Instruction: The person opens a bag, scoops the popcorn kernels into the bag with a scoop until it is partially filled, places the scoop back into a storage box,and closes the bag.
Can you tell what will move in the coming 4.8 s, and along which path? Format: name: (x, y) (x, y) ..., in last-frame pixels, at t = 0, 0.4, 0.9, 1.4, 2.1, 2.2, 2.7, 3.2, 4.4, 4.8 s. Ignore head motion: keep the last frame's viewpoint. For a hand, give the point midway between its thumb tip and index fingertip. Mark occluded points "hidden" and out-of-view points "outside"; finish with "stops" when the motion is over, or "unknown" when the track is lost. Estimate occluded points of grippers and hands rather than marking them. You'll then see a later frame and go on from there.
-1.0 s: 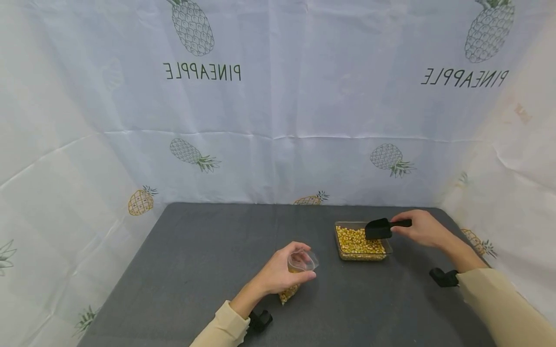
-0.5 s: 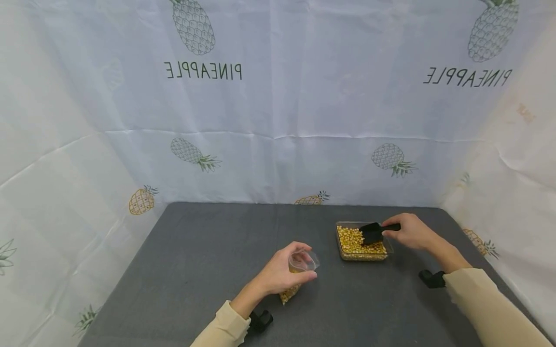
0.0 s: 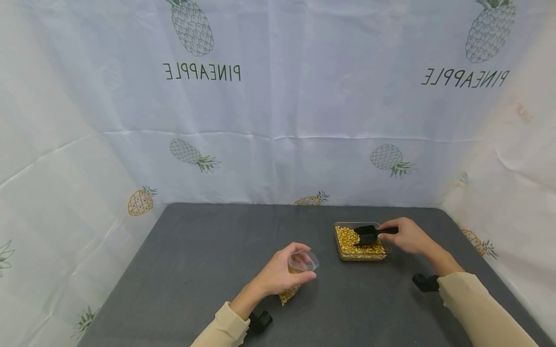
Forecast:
black plastic scoop: (374, 233) (372, 235) (366, 236) (364, 236) (362, 238) (362, 238) (366, 236) stops
right hand: (380, 236) (377, 236) (371, 239) (369, 239) (369, 240) (369, 240) (376, 238) stops

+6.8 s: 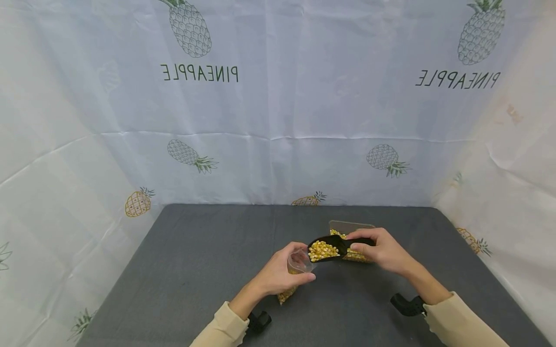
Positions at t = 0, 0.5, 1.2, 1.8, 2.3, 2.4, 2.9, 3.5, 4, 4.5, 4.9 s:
black plastic scoop: (339, 246) (333, 248) (327, 250) (325, 249) (322, 249) (321, 249) (319, 251) (324, 250) (332, 248) (340, 247) (343, 247)
right hand: (350, 245) (343, 247) (338, 247) (334, 247) (330, 249) (329, 249) (325, 253) (332, 252) (341, 248) (351, 247) (354, 248)

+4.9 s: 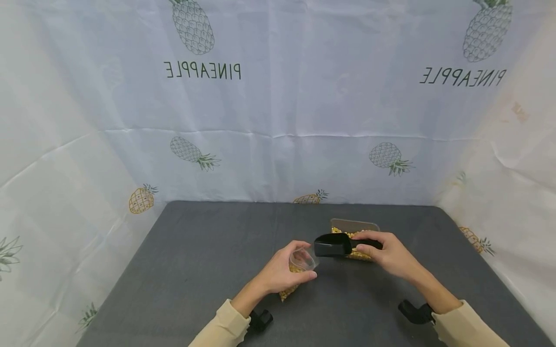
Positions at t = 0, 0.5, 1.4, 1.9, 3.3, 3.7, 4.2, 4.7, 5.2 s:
black plastic scoop: (345, 245) (348, 246) (355, 239) (361, 237) (374, 241) stops
right hand: (356, 247) (359, 248) (366, 243) (372, 241) (384, 245) (382, 245) (383, 246) (387, 247) (395, 245)

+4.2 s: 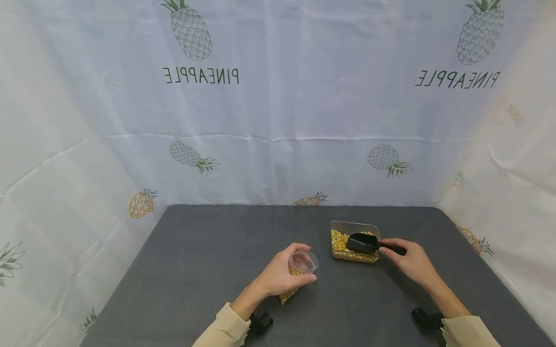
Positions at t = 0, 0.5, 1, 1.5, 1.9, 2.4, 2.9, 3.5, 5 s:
clear zip bag with popcorn kernels: (295, 277) (294, 275) (295, 275) (294, 275) (292, 275) (291, 276) (290, 274) (290, 273) (303, 268)
left hand: (313, 265) (312, 264) (312, 265) (302, 249) (303, 252) (301, 253) (300, 250) (297, 246) (291, 251)
right hand: (382, 248) (386, 249) (394, 246) (379, 249) (364, 256) (344, 262) (325, 272) (305, 285) (325, 260)

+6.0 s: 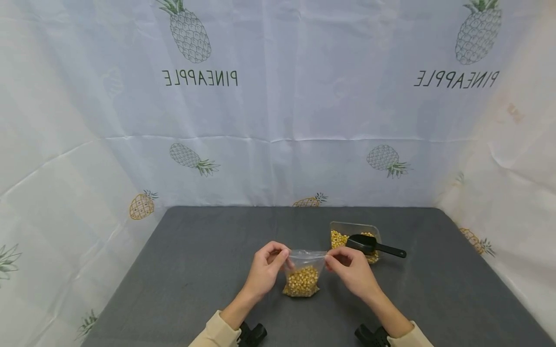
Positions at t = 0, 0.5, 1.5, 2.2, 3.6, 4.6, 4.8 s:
left hand: (290, 256) (289, 255) (301, 259) (301, 260) (303, 261) (306, 259) (308, 259)
right hand: (325, 262) (315, 260) (315, 259) (315, 259) (311, 262) (316, 259) (316, 259)

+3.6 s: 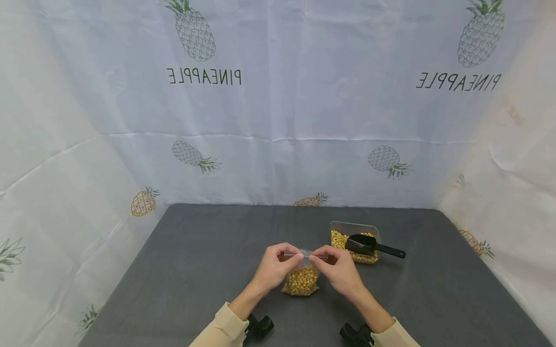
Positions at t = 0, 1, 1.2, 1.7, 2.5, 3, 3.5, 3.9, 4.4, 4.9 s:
left hand: (303, 260) (306, 258) (309, 258) (310, 258) (303, 258) (298, 258) (293, 258) (288, 259) stops

